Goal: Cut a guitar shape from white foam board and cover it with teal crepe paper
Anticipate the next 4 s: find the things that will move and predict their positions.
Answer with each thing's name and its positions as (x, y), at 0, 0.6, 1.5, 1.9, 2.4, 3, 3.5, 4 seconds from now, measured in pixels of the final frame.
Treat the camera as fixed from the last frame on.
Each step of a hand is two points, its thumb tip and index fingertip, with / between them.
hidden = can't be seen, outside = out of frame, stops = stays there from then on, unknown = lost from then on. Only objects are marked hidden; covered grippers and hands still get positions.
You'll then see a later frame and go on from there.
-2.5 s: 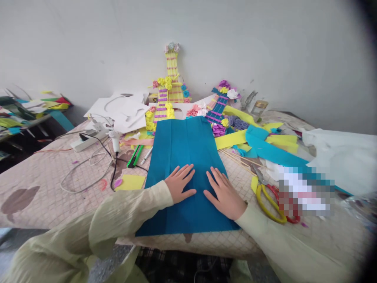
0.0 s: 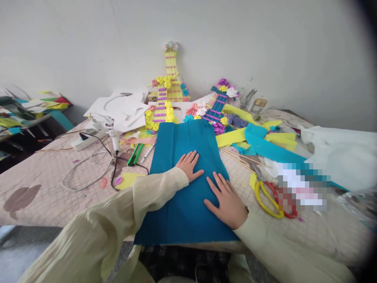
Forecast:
teal crepe paper sheet: (187, 177) (187, 177) (187, 177) (190, 178) (189, 177) (188, 175) (190, 165) (189, 157)
right hand: (206, 200)/(207, 178) (248, 213)/(234, 198) (241, 207)/(229, 203) (241, 207)/(231, 204) (241, 204)/(233, 204) (235, 226)/(230, 208) (248, 200)/(242, 195) (229, 165)/(229, 161)

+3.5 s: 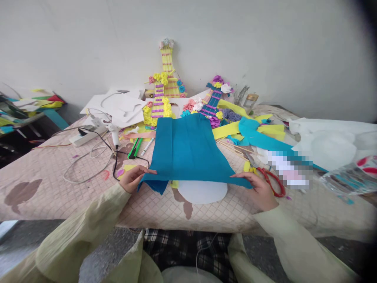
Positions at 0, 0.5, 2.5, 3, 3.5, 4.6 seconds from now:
white hot glue gun: (114, 132) (114, 132) (114, 132) (107, 131) (77, 136) (228, 210)
left hand: (145, 176)/(148, 175) (152, 164)/(147, 172) (116, 142)/(110, 148) (114, 136)/(111, 136) (88, 142)/(95, 152) (170, 224)/(181, 214)
right hand: (242, 182)/(237, 177) (225, 153)/(224, 150) (230, 152)/(229, 151) (231, 150)/(231, 149) (237, 146)/(236, 145) (223, 214)/(211, 201)

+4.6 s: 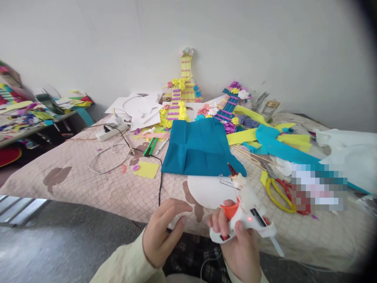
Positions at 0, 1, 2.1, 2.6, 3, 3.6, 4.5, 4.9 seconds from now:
white hot glue gun: (249, 214) (268, 223) (210, 183) (206, 180) (207, 182) (209, 188) (214, 196) (219, 201)
left hand: (184, 221)/(196, 213) (187, 185)/(194, 186) (178, 199)/(182, 197) (178, 200)/(182, 198) (178, 199)/(181, 198) (178, 199)/(181, 198) (186, 196)/(199, 184) (186, 195)/(198, 184)
right hand: (240, 219)/(227, 204) (251, 226)/(243, 222) (204, 191)/(209, 204) (201, 189)/(208, 202) (202, 191)/(209, 206) (205, 197)/(215, 213) (210, 207)/(221, 224) (215, 211)/(226, 228)

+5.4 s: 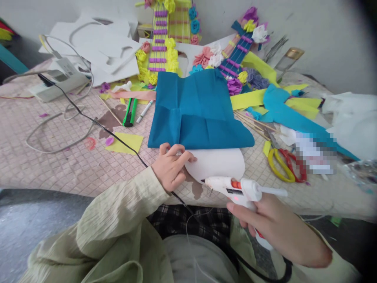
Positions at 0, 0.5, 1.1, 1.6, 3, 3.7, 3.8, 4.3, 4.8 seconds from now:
white hot glue gun: (237, 192) (250, 199) (258, 199) (228, 186) (256, 199) (270, 200) (272, 200) (279, 200) (302, 194)
left hand: (182, 173)/(196, 160) (183, 172)/(197, 161) (183, 171)/(197, 160) (185, 173)/(197, 160) (186, 172)/(197, 160) (190, 169)/(199, 161) (190, 169)/(198, 162) (191, 171)/(199, 163) (193, 168)/(199, 161)
right hand: (229, 202)/(244, 225) (240, 209)/(253, 226) (244, 209)/(251, 226) (223, 197)/(232, 216) (245, 208)/(260, 231) (258, 210)/(271, 235) (259, 210)/(273, 233) (265, 207)/(278, 233) (279, 200)/(286, 223)

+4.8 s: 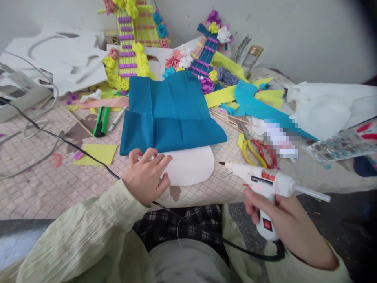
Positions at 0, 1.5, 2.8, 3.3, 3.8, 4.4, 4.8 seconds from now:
white hot glue gun: (263, 182) (237, 152) (243, 168) (243, 173) (243, 179) (238, 189) (245, 185)
left hand: (166, 172)/(172, 163) (179, 188)/(176, 188) (179, 184)/(176, 187) (179, 184)/(177, 187) (180, 185)/(177, 189) stops
right hand: (244, 190)/(253, 211) (225, 160)/(234, 179) (233, 176)/(247, 201) (233, 183)/(246, 205) (233, 189)/(246, 208) (228, 200)/(244, 222) (232, 197)/(249, 221)

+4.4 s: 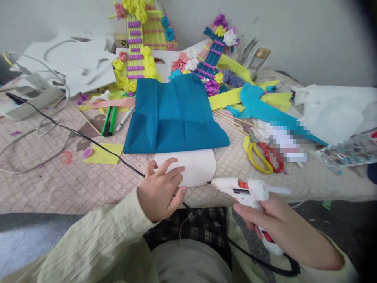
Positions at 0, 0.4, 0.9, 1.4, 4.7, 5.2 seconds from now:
white hot glue gun: (243, 192) (251, 188) (241, 195) (242, 194) outside outside
left hand: (185, 187)/(180, 190) (184, 187)/(180, 191) (184, 187)/(180, 191) (184, 188)/(180, 191) (137, 133)/(131, 127) (125, 142)/(125, 141)
right hand: (233, 202)/(249, 225) (237, 199)/(255, 224) (231, 209)/(241, 225) (232, 205)/(245, 226) (217, 132)/(218, 137) (230, 150)/(227, 145)

